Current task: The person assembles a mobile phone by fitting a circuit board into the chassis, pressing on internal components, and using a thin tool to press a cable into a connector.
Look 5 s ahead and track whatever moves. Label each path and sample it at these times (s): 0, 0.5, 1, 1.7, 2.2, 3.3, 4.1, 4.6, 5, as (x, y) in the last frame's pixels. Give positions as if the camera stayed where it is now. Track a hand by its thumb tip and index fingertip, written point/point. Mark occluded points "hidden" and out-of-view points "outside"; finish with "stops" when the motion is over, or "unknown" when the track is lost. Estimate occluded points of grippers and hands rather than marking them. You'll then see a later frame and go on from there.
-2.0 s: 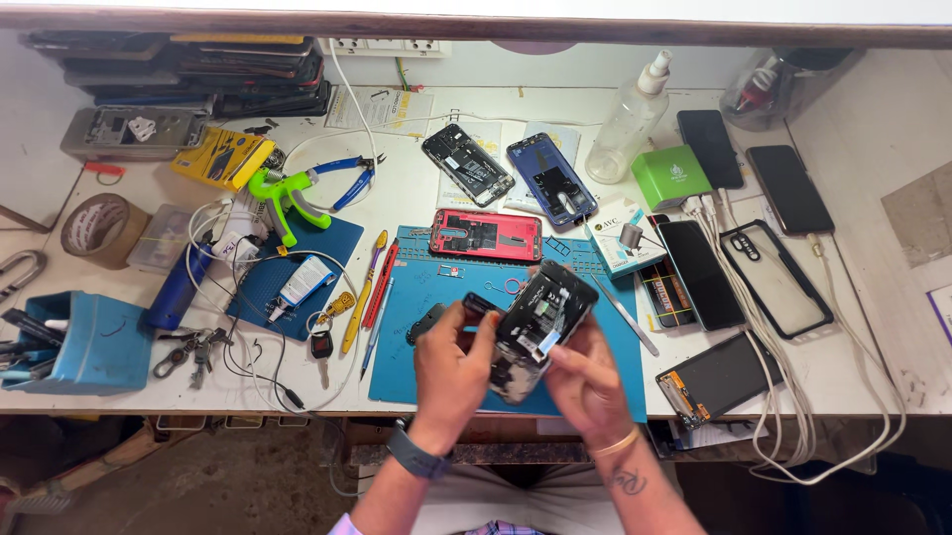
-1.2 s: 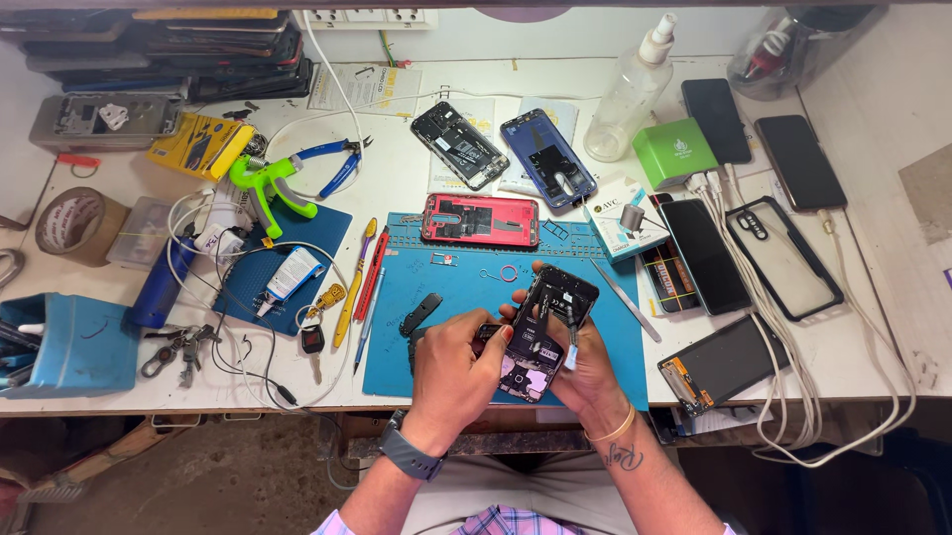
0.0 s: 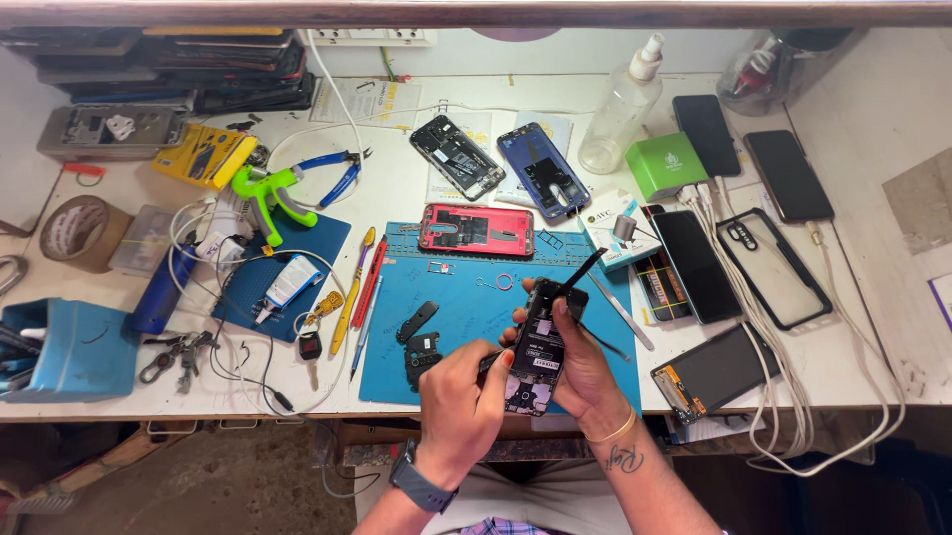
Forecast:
left hand: (507, 353)/(501, 361) (486, 366)/(482, 373) (506, 315)/(497, 329) (518, 314)/(511, 320) (504, 304)/(500, 325) (503, 304)/(501, 335) (506, 311)/(504, 344) (499, 322)/(497, 346) (506, 325)/(487, 358)
right hand: (564, 304)/(527, 286) (563, 301)/(526, 286) (552, 300)/(520, 284) (542, 300)/(520, 281) (550, 298)/(516, 286) (549, 303)/(509, 289) (552, 299)/(509, 288) (544, 305)/(501, 296) (548, 308)/(506, 287)

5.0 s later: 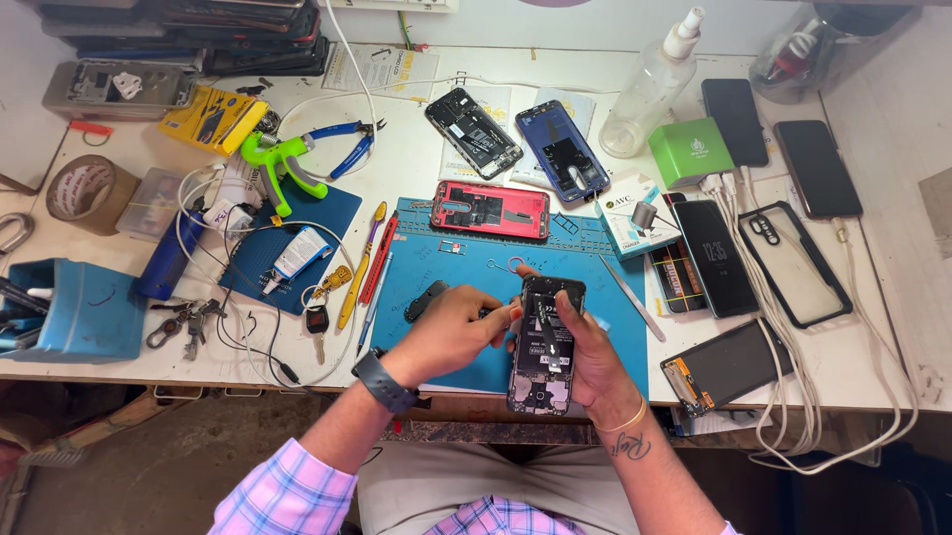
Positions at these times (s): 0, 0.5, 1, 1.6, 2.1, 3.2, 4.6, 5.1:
left hand: (518, 310)/(496, 342) (518, 310)/(504, 349) (525, 315)/(515, 344) (522, 323)/(511, 352) (518, 300)/(514, 338) (517, 299)/(515, 331) (529, 303)/(528, 349) (529, 303)/(520, 345)
right hand: (564, 295)/(520, 271) (567, 291)/(527, 264) (562, 289)/(530, 261) (565, 291)/(522, 265) (590, 312)/(533, 268) (597, 276)/(520, 275) (589, 306)/(543, 295) (587, 289)/(533, 300)

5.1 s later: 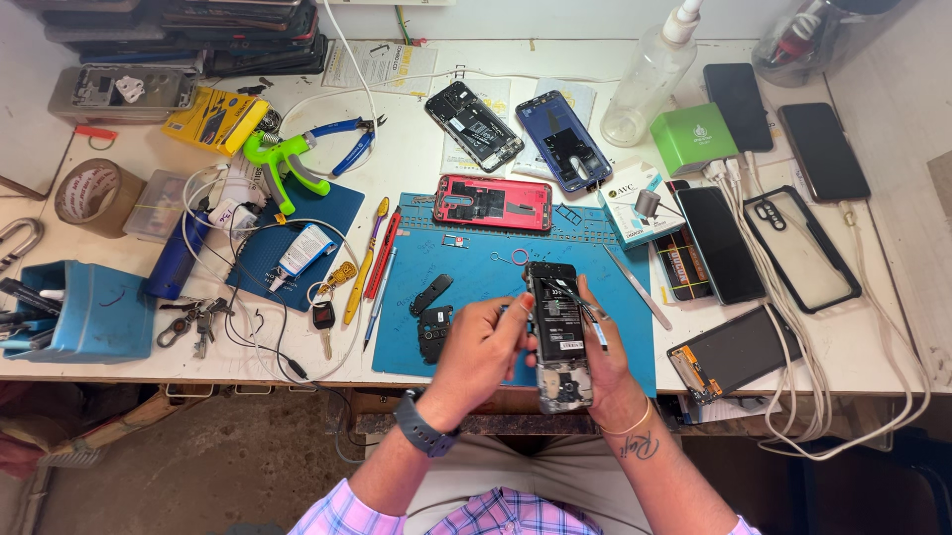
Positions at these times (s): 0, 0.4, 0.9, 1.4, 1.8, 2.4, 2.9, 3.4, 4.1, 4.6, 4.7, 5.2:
opened black phone chassis with battery: (561, 336) (541, 301) (541, 311) (567, 317) (570, 318) (566, 314) (569, 313) (563, 310) stops
thin metal tweezers: (640, 291) (640, 291) (616, 270) (483, 271) (459, 330) (476, 342) (489, 344) (475, 309) (471, 310) (473, 310) (475, 306) (480, 301)
left hand: (528, 297)/(521, 339) (611, 320)/(596, 326) (664, 308)/(660, 304) (493, 304)/(505, 281) (475, 337)/(486, 333) (512, 328)/(510, 325) (519, 325)/(516, 320) (513, 302)/(517, 302) (488, 301)/(499, 306) (495, 303)/(505, 304) (495, 298)/(506, 298) (488, 288)/(503, 296)
right hand: (587, 281)/(533, 293) (582, 274)/(525, 274) (588, 269)/(523, 278) (600, 273)/(553, 273) (604, 273)/(557, 278) (614, 273)/(558, 270) (628, 277)/(548, 275) (625, 280)/(545, 269) (612, 272)/(543, 270) stops

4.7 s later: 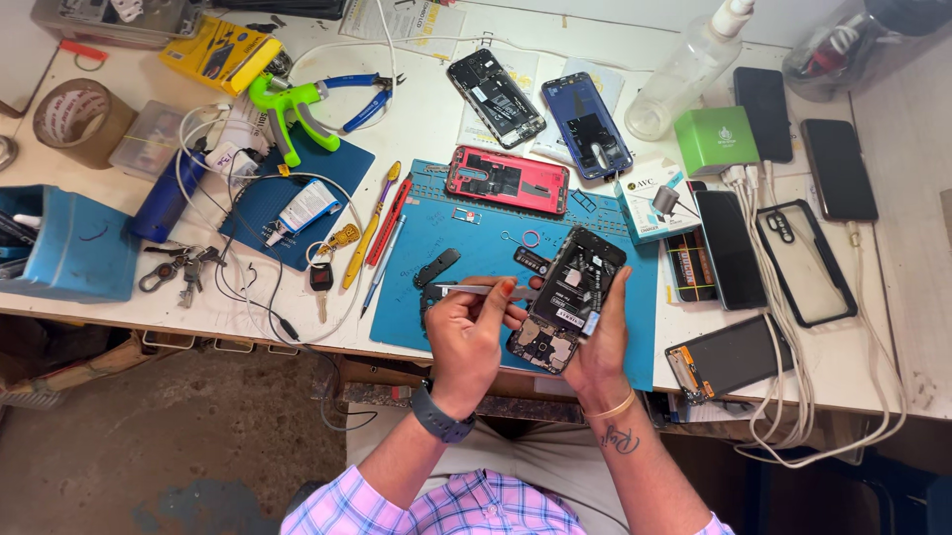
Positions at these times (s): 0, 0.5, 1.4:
thin metal tweezers: (485, 291) (489, 287) (498, 269)
left hand: (508, 285)/(518, 286) (499, 274)/(513, 284) (523, 262)/(529, 260)

